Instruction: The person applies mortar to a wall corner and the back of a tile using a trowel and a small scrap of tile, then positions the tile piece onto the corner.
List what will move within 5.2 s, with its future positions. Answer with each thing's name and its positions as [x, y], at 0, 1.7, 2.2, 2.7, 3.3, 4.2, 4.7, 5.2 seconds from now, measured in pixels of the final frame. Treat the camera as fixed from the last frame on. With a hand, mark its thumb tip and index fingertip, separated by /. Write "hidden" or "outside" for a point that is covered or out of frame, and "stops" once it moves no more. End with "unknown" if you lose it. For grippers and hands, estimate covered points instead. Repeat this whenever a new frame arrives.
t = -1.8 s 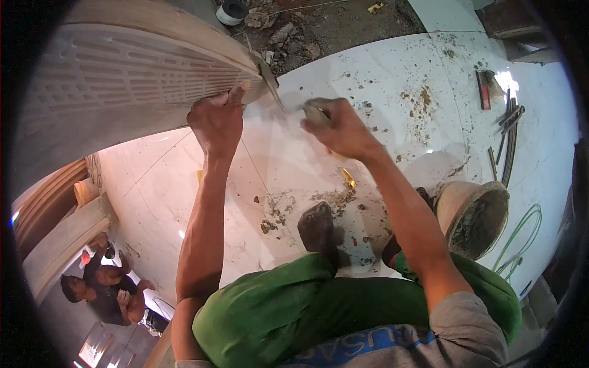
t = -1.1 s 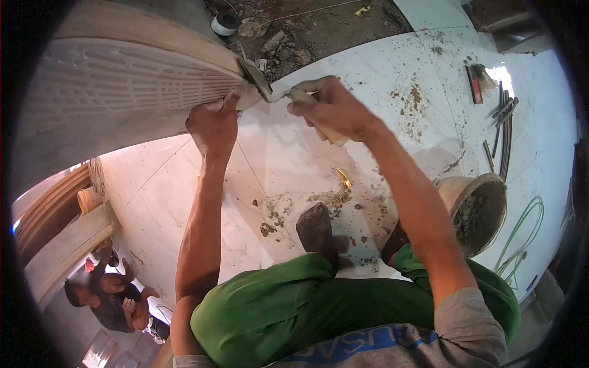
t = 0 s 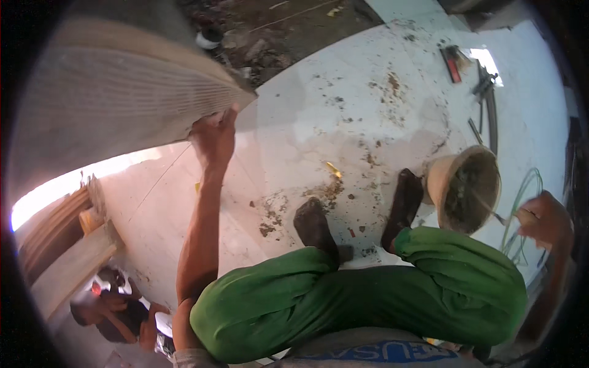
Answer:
wooden-handled trowel: [514, 217] [442, 212] [442, 212] [442, 212] [442, 212] [442, 212] [429, 156] [447, 120]
mortar bucket: [465, 190] [465, 190] [465, 190] [465, 181] [475, 116] [484, 118] stops
flat tile scrap scraper: hidden hidden [511, 209] [487, 204] [484, 121] [507, 149] [492, 183] [480, 163]
left hand: [235, 110]/[223, 117] [235, 153]/[238, 154] [320, 154]/[315, 145] [444, 164]/[434, 167] [471, 126]/[468, 120] [412, 155]/[402, 151] [447, 166]/[458, 148] [463, 128]/[457, 112]
right hand: [523, 230]/[526, 224] [473, 237]/[470, 230] [517, 220]/[515, 211] [499, 206]/[493, 193] [502, 129]/[491, 120] [523, 163]/[518, 154] [504, 190]/[496, 179] [495, 163]/[483, 150]

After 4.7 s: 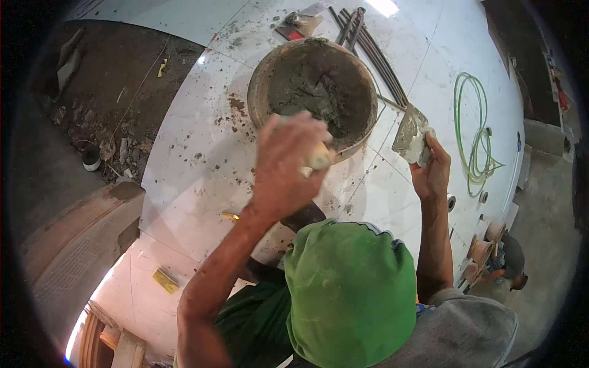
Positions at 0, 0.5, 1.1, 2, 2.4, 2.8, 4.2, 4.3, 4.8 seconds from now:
wooden-handled trowel: [313, 152] [305, 109] [319, 63] [325, 78] [322, 76] [316, 82] stops
mortar bucket: [312, 99] [312, 99] [352, 98] [359, 97] [357, 94] [344, 100] [350, 93] stops
flat tile scrap scraper: [412, 134] [384, 122] [432, 110] [377, 204] [386, 163] [340, 190] [145, 157] [148, 163] [140, 175]
left hand: [325, 162]/[326, 137] [317, 113]/[302, 99] [350, 66]/[327, 52] [327, 64]/[314, 70] [328, 64]/[312, 68] [321, 125]/[289, 84] [147, 211]/[154, 207] [144, 214]/[152, 208] [128, 228]/[141, 215]
right hand: [432, 135]/[418, 125] [402, 112]/[383, 103] [455, 116]/[441, 103] [384, 211]/[375, 195] [385, 189]/[380, 173] [359, 203]/[357, 196] [152, 147]/[149, 147] [149, 154]/[152, 156] [141, 172]/[149, 170]

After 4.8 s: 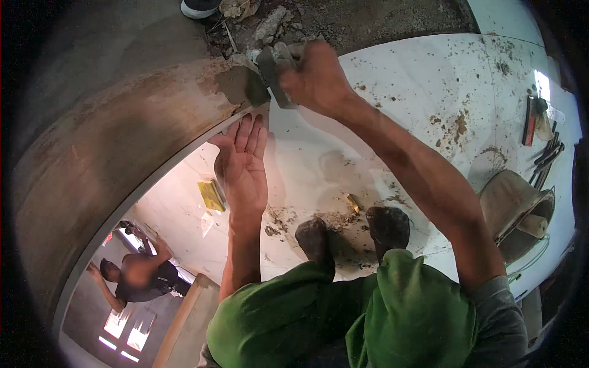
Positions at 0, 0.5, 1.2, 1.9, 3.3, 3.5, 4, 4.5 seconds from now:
flat tile scrap scraper: [274, 74] [261, 77] [261, 75] [255, 79] [300, 76] [286, 85] [238, 85] [258, 118]
right hand: [280, 72]/[292, 75] [265, 75]/[271, 73] [273, 72]/[276, 69] [271, 74]/[265, 70] [314, 76]/[312, 80] [299, 101]/[292, 89] [269, 112]/[254, 86] [290, 150]/[272, 122]

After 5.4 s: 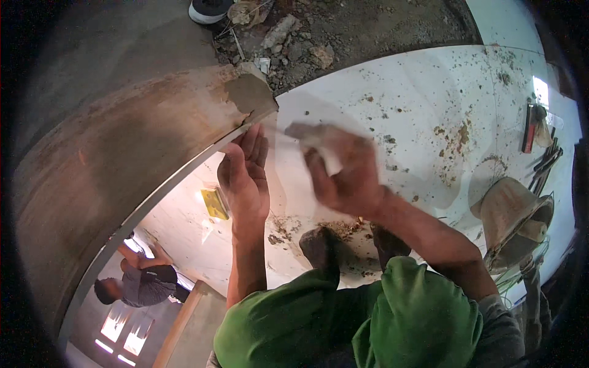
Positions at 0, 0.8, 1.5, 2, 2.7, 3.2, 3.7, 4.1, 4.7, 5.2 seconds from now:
flat tile scrap scraper: [299, 134] [254, 49] [247, 46] [243, 56] [297, 126] [294, 128] [271, 85] [274, 76] [276, 77] [259, 91]
left hand: [221, 148]/[243, 126] [227, 157]/[232, 132] [227, 156]/[232, 130] [225, 153]/[235, 127] [225, 149]/[239, 125] [232, 142]/[238, 124] [231, 137]/[241, 119] [227, 141]/[242, 121] stops
right hand: [307, 146]/[293, 123] [242, 43]/[244, 37] [230, 45]/[238, 44] [227, 45]/[232, 46] [302, 139]/[297, 119] [296, 134]/[295, 124] [269, 74]/[279, 67] [270, 58]/[286, 65] [281, 61]/[289, 74] [259, 69]/[274, 74]

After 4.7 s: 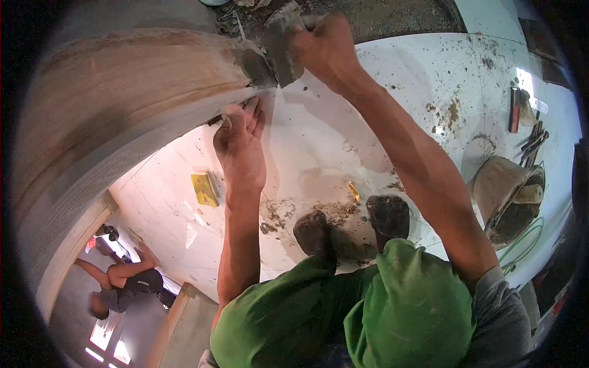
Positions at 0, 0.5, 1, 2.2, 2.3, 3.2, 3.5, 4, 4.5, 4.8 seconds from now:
flat tile scrap scraper: [283, 50] [264, 63] [363, 71] [291, 78] [290, 77] [304, 59] [296, 66] [282, 64] [296, 45] [326, 71]
left hand: [231, 108]/[244, 97] [232, 107]/[245, 98] [228, 100]/[238, 92] [211, 120]/[234, 107] [211, 121]/[234, 106] [212, 121]/[235, 105] [215, 120]/[236, 104] [211, 120]/[237, 106] [211, 122]/[235, 105] [216, 112]/[233, 97]
right hand: [289, 35]/[294, 48] [267, 41]/[279, 49] [377, 74]/[369, 61] [292, 57]/[292, 60] [291, 57]/[291, 60] [295, 31]/[297, 44] [293, 48]/[286, 48] [269, 56]/[272, 49] [312, 23]/[301, 27] [350, 57]/[333, 51]

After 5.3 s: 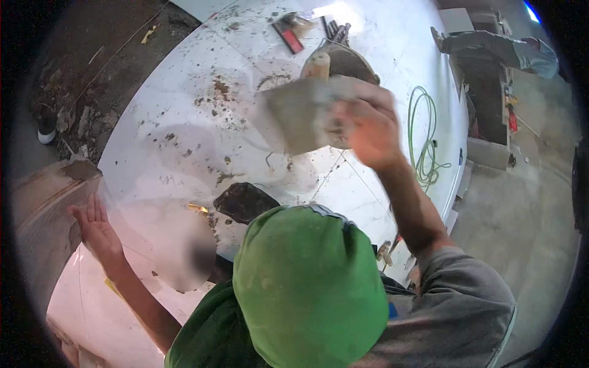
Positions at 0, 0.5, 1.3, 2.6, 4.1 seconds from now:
flat tile scrap scraper: [302, 114] [354, 139] [280, 168] [94, 167] [125, 143]
left hand: [73, 211]/[76, 202] [71, 211]/[76, 205] [78, 209]/[76, 199] [75, 223]/[88, 211] [71, 227]/[87, 212]
right hand: [341, 105]/[321, 99] [352, 165]/[349, 146] [311, 186]/[312, 188] [92, 156]/[95, 154] [120, 132]/[120, 134]

